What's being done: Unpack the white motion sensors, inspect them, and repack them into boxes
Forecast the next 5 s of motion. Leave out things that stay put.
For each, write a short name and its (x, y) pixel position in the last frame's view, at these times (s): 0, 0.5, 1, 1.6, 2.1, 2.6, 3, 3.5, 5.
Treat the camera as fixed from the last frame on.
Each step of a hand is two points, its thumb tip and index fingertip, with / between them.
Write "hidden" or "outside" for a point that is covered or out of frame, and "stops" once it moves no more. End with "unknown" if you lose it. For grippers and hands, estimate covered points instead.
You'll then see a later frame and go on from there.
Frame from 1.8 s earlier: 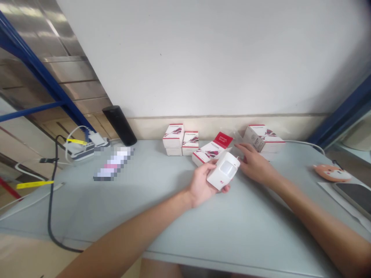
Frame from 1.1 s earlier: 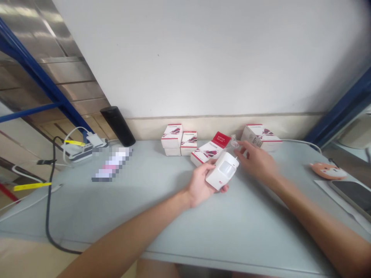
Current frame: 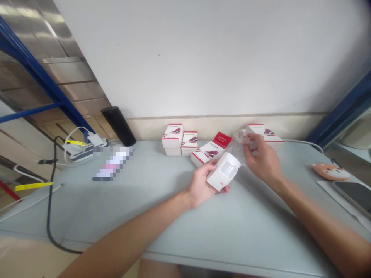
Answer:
white motion sensor: (224, 171) (223, 171) (223, 175) (233, 187) (233, 187) (231, 181) (229, 180) (227, 177) (225, 177)
clear plastic bag: (242, 144) (246, 146) (227, 146) (235, 143) (231, 144) (234, 142) (232, 142) (223, 148) (212, 154)
left hand: (217, 166)/(226, 160) (218, 166)/(226, 158) (227, 174)/(224, 156) (241, 207)/(247, 178) (245, 203)/(238, 162) (242, 197)/(241, 170) (240, 193)/(227, 154) (238, 191)/(236, 166) (236, 187)/(234, 159)
right hand: (243, 144)/(243, 136) (252, 135)/(251, 134) (231, 146)/(229, 141) (237, 142)/(229, 142) (232, 145)/(225, 141) (242, 137)/(225, 141) (235, 141)/(225, 142) (233, 145)/(227, 153) (223, 154)/(223, 153)

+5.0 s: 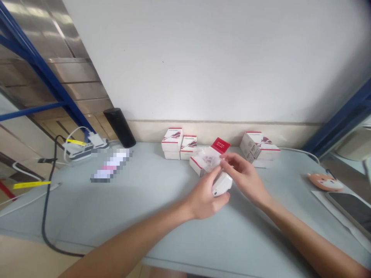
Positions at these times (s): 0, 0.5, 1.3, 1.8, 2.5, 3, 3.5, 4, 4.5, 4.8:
white motion sensor: (222, 183) (210, 176) (211, 182) (210, 181) (210, 177) (214, 175) (210, 178) (212, 178) (215, 175) (216, 172)
clear plastic bag: (210, 160) (219, 148) (223, 152) (225, 153) (227, 153) (226, 154) (219, 154) (215, 156) (214, 152) (218, 152)
left hand: (232, 194)/(232, 165) (222, 172)/(210, 155) (217, 165)/(213, 157) (208, 158)/(216, 158) (213, 164)/(215, 156) (207, 159)/(208, 163) unknown
right hand: (220, 161)/(221, 159) (226, 158)/(226, 161) (220, 166)/(219, 169) (219, 170)/(216, 172) (214, 177)/(217, 174) (224, 164)/(224, 174) (214, 181)/(216, 168) (209, 185)/(213, 168) (213, 177)/(217, 165) (215, 173)/(220, 167)

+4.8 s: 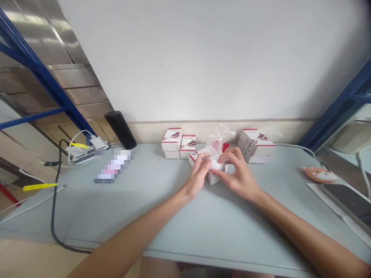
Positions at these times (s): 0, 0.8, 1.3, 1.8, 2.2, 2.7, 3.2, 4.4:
white motion sensor: (215, 168) (216, 169) (216, 166) (217, 166) (217, 165) (218, 161) (222, 163) (224, 162)
clear plastic bag: (216, 150) (219, 152) (218, 151) (217, 153) (214, 152) (213, 151) (217, 152) (221, 156)
left hand: (211, 159)/(212, 157) (211, 159)/(210, 161) (211, 161)/(205, 165) (211, 162)/(209, 163) (216, 165)/(212, 164) (218, 167)/(216, 161) (218, 169)/(215, 164) (228, 178)/(218, 156)
right hand: (213, 170)/(219, 164) (218, 164)/(224, 164) (219, 164)/(227, 158) (219, 163)/(222, 149) (220, 167)/(217, 150) (221, 163)/(216, 151) (225, 168)/(219, 147) (226, 173)/(219, 160)

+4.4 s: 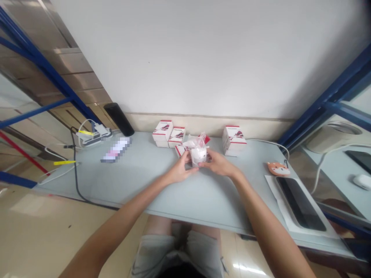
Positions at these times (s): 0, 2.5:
right hand: (198, 164)/(196, 154) (194, 164)/(199, 161)

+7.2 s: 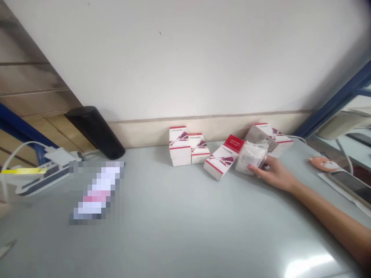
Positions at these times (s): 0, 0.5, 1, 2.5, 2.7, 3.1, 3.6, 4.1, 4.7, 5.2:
white motion sensor: (251, 158) (249, 158) (245, 161) (265, 178) (271, 184) (265, 187) (259, 179) (258, 176) (254, 175) (255, 182)
clear plastic bag: (252, 155) (250, 155) (246, 159) (262, 176) (269, 183) (264, 183) (258, 177) (258, 174) (253, 173) (254, 179)
right hand: (248, 165)/(254, 169) (247, 169)/(246, 165) (246, 175)/(241, 164) (278, 154)/(267, 156) (280, 157)/(269, 160) (272, 159)/(262, 164) (272, 162)/(260, 164) (277, 162)/(272, 166) (274, 165)/(275, 168) (272, 168)/(273, 172)

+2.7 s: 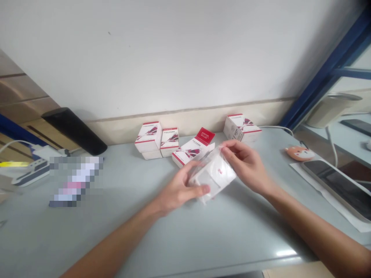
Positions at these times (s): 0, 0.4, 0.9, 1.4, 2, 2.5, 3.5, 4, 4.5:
white motion sensor: (214, 176) (212, 178) (207, 171) (208, 168) (203, 167) (204, 174) (215, 168) stops
clear plastic bag: (213, 175) (212, 175) (206, 169) (208, 167) (203, 166) (204, 171) (213, 168) stops
left hand: (211, 188)/(207, 166) (210, 197)/(209, 158) (204, 184)/(206, 162) (207, 177)/(201, 160) (199, 170)/(196, 160) (198, 167)/(196, 168) outside (168, 252)/(169, 245) unknown
right hand: (221, 149)/(219, 153) (216, 152)/(215, 157) (215, 154)/(213, 157) (220, 154)/(225, 158) (218, 157)/(226, 161) (215, 160)/(223, 165) (224, 148)/(231, 157) stops

